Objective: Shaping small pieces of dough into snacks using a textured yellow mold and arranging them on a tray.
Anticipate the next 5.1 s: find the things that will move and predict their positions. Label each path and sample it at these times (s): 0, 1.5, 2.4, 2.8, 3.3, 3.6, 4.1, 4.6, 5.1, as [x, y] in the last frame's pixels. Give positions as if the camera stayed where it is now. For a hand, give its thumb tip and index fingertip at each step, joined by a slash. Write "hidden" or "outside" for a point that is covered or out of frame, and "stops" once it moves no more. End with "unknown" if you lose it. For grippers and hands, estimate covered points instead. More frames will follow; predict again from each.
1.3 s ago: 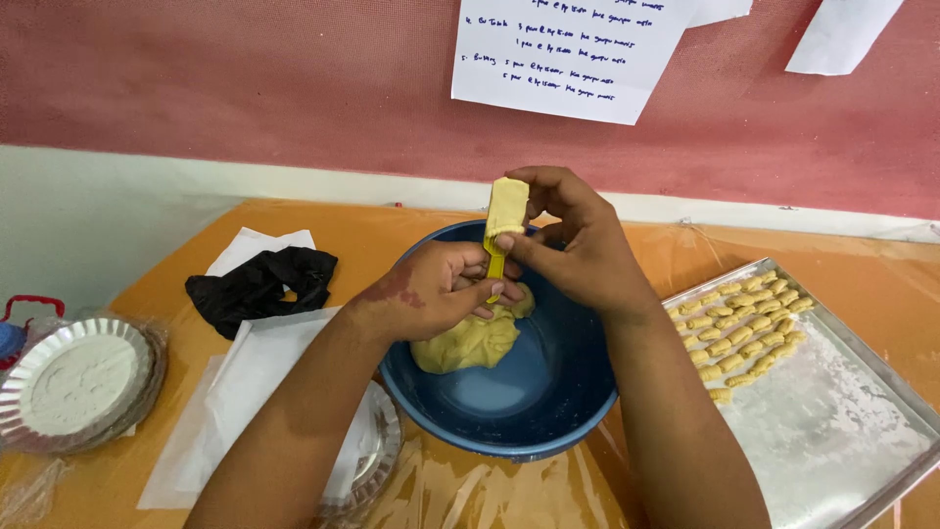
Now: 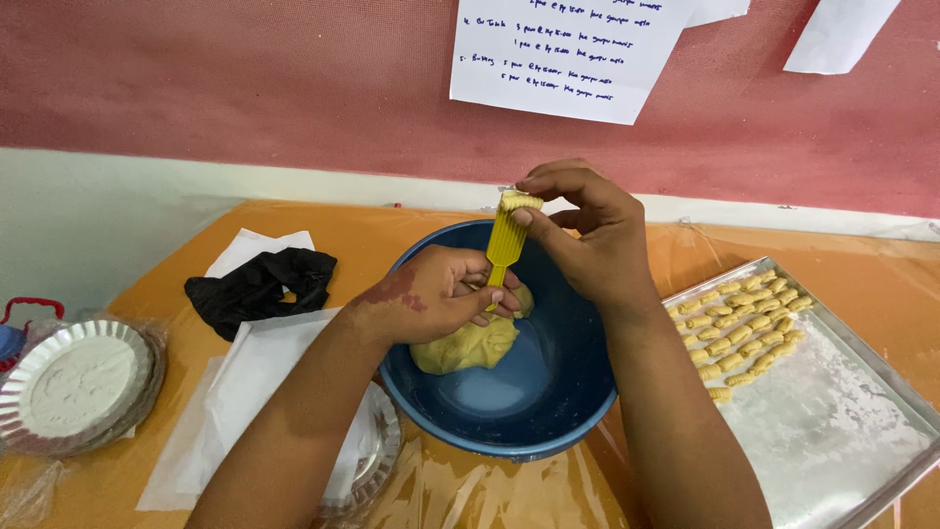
yellow ridged plastic mold: [505, 240] [498, 223] [493, 229] [493, 228] [493, 227] [494, 218] [470, 193] stops
ridged dough piece: [521, 200] [824, 119] [823, 322] [813, 321] [815, 322] [803, 317] stops
left hand: [505, 293]/[519, 291] [501, 280]/[515, 270] [499, 282]/[513, 274] [498, 280]/[511, 275] [499, 281]/[511, 273] [503, 275]/[515, 236] [471, 228]/[487, 231] [468, 223]/[485, 230] [473, 228]/[488, 222]
right hand: [515, 210]/[528, 181] [808, 109]/[818, 91] [820, 330]/[821, 319] [801, 322]/[808, 313] [816, 328]/[804, 313] [821, 314]/[821, 295] [542, 333]/[514, 300] [452, 411]/[431, 389] [554, 302]/[542, 296]

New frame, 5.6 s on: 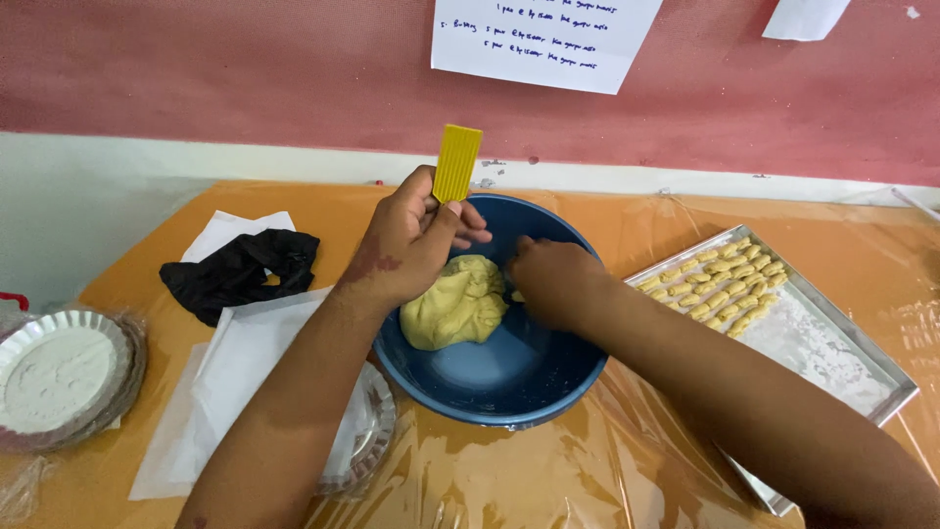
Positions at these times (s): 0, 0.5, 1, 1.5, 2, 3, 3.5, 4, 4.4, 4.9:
yellow ridged plastic mold: [455, 170] [425, 157] [443, 164] [441, 170] [452, 181] [445, 185] [447, 193] [448, 189] [447, 187] [425, 164]
small dough ball: [514, 285] [467, 211] [474, 198] [468, 202] [471, 213] [471, 214] [463, 210] [461, 206] [480, 204] [519, 254]
smooth dough piece: hidden hidden hidden hidden hidden hidden hidden [515, 172] [527, 183] [512, 193]
left hand: [452, 202]/[467, 194] [449, 186]/[448, 171] [472, 202]/[464, 169] [469, 196]/[464, 187] [483, 213]/[478, 206] [473, 199]/[470, 199] [479, 214]/[476, 197] [480, 216]/[471, 190] [469, 218]/[455, 166] [453, 182]/[451, 168]
right hand: [532, 302]/[527, 276] [471, 230]/[462, 195] [476, 231]/[470, 172] [473, 226]/[468, 162] [472, 226]/[464, 199] [479, 215]/[469, 199] [490, 203]/[490, 194] [504, 182]/[506, 152] [521, 176]/[500, 157] [483, 304]/[483, 281]

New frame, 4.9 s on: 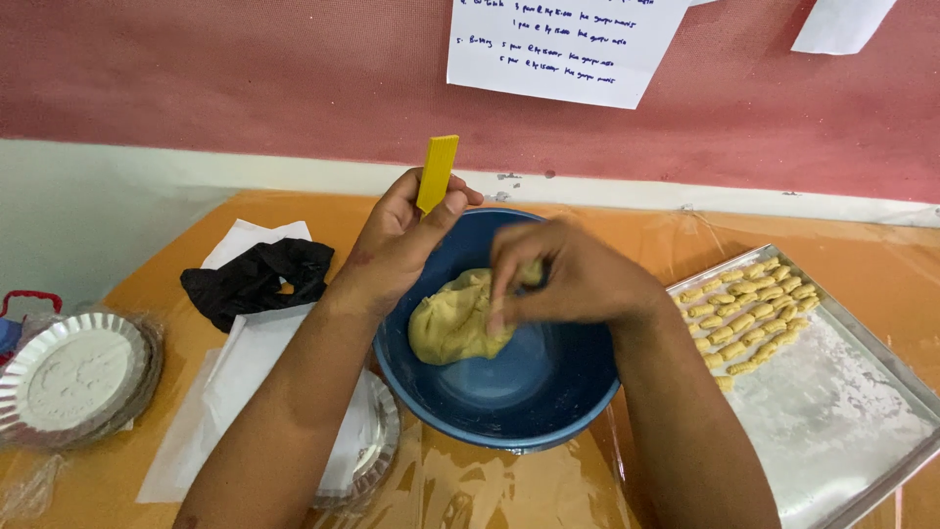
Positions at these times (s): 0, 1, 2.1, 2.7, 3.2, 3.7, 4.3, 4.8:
yellow ridged plastic mold: [435, 178] [459, 208] [468, 200] [455, 194] [457, 200] [459, 204] [451, 206] [456, 216]
small dough ball: [527, 272] [470, 388] stops
smooth dough piece: [523, 208] [488, 230] [488, 214] [492, 218] [494, 220] [510, 210] [524, 204] [503, 233]
tiny dough scrap: hidden hidden hidden hidden hidden hidden [480, 214] [485, 238]
left hand: [462, 196]/[462, 181] [493, 222]/[489, 216] [445, 203]/[463, 193] [485, 212]/[484, 209] [490, 217]/[481, 232] [489, 218]/[483, 229] [494, 213]/[486, 220] [494, 213]/[485, 253]
right hand: [489, 321]/[490, 298] [479, 251]/[482, 212] [493, 221]/[489, 198] [490, 227]/[479, 207] [488, 230]/[478, 203] [506, 213]/[503, 197] [511, 208]/[496, 192] [492, 249]/[481, 220]

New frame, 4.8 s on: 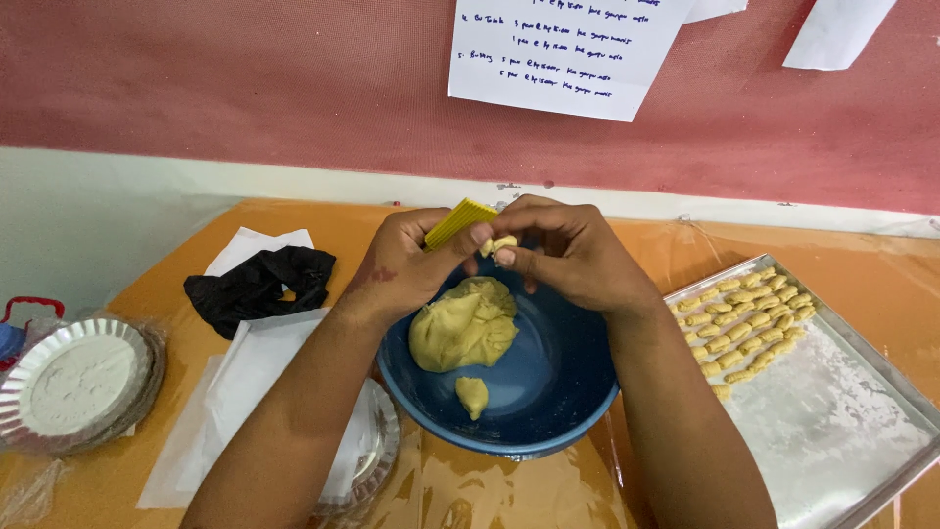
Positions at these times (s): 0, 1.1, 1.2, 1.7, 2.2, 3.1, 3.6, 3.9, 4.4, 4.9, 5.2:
yellow ridged plastic mold: [458, 225] [464, 206] [465, 207] [465, 208] [480, 226] [466, 237] [466, 249] [468, 255] [475, 244] [461, 248] [464, 251]
smooth dough piece: [504, 242] [539, 232] [531, 221] [547, 213] [519, 205] [490, 235] [489, 245] [496, 248] [489, 234] [487, 236] [492, 243]
tiny dough scrap: [486, 247] [504, 374] stops
left hand: [495, 222]/[486, 261] [469, 224]/[478, 221] [468, 221]/[478, 219] [458, 212]/[477, 216] [469, 233]/[491, 236] [487, 240]/[484, 271] [484, 239]/[471, 276] [490, 249]/[478, 285] [482, 239]/[474, 280] stops
right hand: [493, 257]/[483, 229] [541, 206]/[525, 231] [534, 200]/[515, 214] [523, 216]/[528, 207] [511, 215]/[511, 177] [504, 225]/[495, 226] [504, 236]/[496, 233] [506, 231]/[500, 239] [504, 234]/[490, 233] [503, 231]/[488, 232] [496, 241]/[488, 231]

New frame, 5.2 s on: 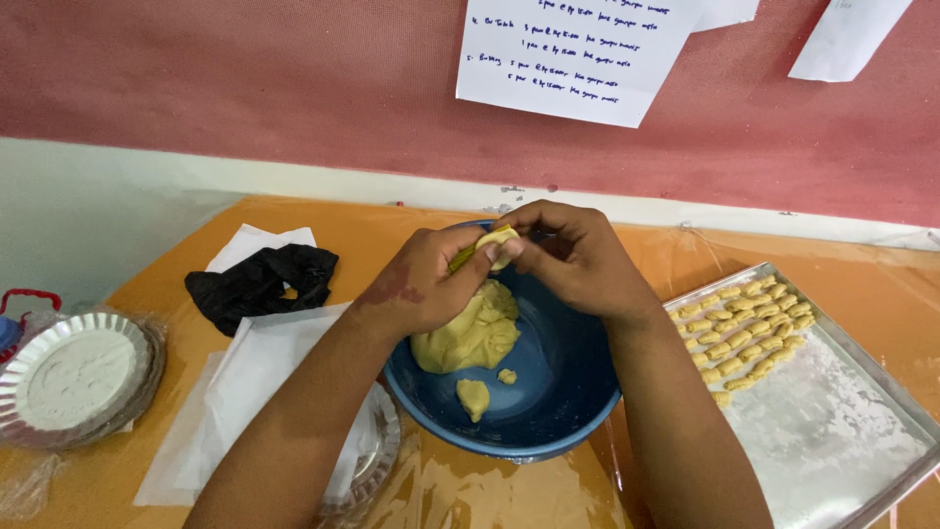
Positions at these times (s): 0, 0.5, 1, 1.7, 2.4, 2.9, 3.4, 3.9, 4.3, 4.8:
yellow ridged plastic mold: [470, 253] [491, 248] [493, 244] [472, 265] [469, 256] [466, 253] [467, 244] [468, 246] [487, 240] [494, 237]
left hand: [490, 241]/[479, 278] [490, 242]/[478, 291] [486, 240]/[483, 296] [491, 265]/[487, 287] [494, 263]/[497, 272] [497, 258]/[500, 272] [489, 251]/[488, 268] [493, 241]/[485, 271] [495, 249]/[492, 287] [493, 243]/[484, 287]
right hand: [502, 243]/[494, 234] [508, 234]/[503, 242] [516, 225]/[500, 241] [502, 235]/[500, 245] [509, 235]/[499, 229] stops

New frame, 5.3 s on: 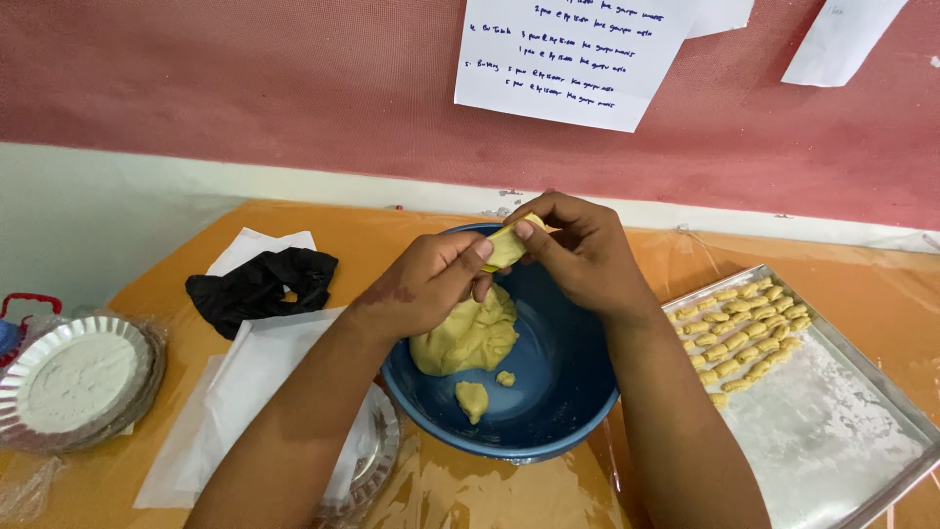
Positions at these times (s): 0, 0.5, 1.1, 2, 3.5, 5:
yellow ridged plastic mold: [495, 245] [490, 255] [472, 261] [471, 249] [465, 245] [464, 246]
left hand: [489, 239]/[486, 299] [493, 253]/[488, 296] [498, 256]/[503, 274] [500, 247]/[498, 250] [487, 235]/[492, 244] [488, 239]/[475, 270]
right hand: [515, 225]/[507, 226] [519, 219]/[510, 222] [516, 226]/[506, 221] [502, 250]/[496, 192] [531, 220]/[508, 186] [526, 225]/[504, 201]

